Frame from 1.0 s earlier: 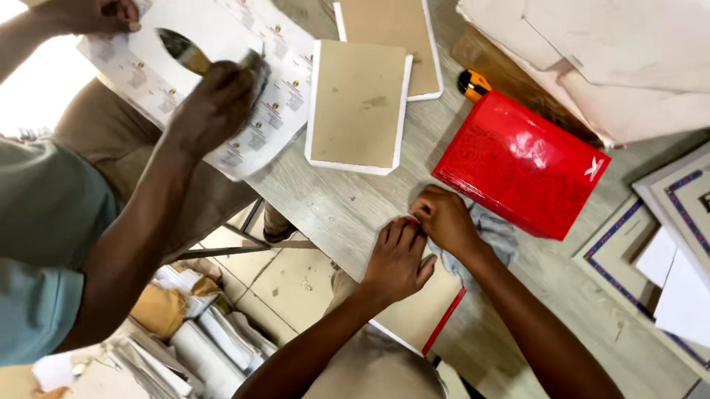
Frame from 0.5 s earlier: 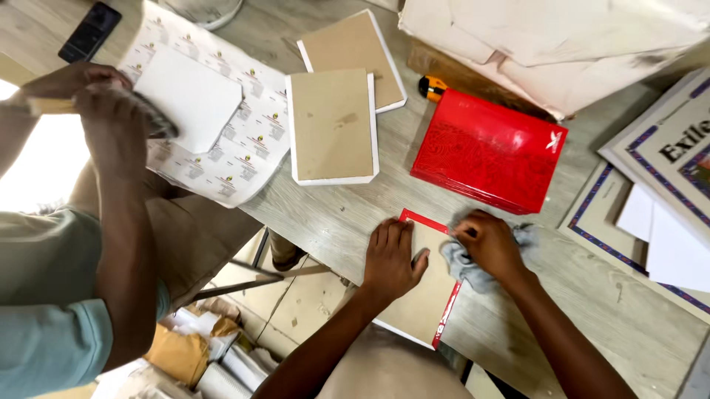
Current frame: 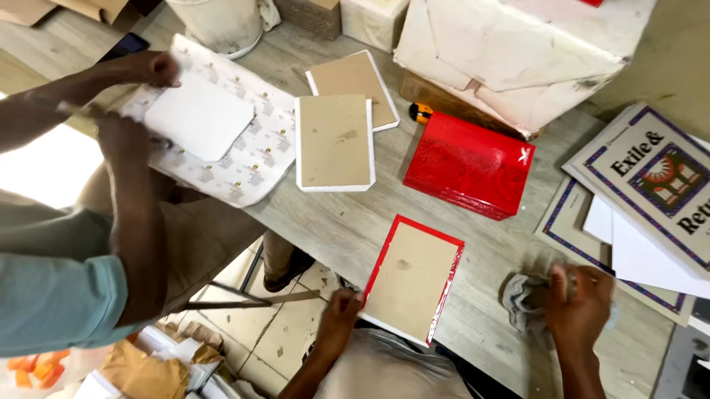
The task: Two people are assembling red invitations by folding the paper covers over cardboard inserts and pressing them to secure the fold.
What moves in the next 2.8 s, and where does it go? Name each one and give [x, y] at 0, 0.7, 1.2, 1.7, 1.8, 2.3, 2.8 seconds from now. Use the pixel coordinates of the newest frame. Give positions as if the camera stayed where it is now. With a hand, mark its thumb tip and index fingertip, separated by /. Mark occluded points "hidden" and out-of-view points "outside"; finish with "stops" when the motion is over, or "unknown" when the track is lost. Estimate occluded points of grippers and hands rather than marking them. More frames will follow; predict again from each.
red-edged cardboard invitation: [412, 279] [394, 292] [432, 320] [440, 312] [442, 309] [440, 320] [446, 319]
grey-blue cloth rag: [527, 303] [563, 311] stops
left hand: [360, 296]/[358, 303] [387, 234]/[376, 250] [412, 254]/[425, 252] [432, 229]/[419, 254] [434, 228]/[414, 257] [431, 244]/[414, 258] [442, 258]/[432, 266]
right hand: [556, 270]/[565, 267] [397, 247]/[389, 240] [429, 257]/[421, 256] [443, 257]/[434, 257] [442, 261]/[436, 263] [436, 261]/[428, 261] [443, 267]/[435, 267]

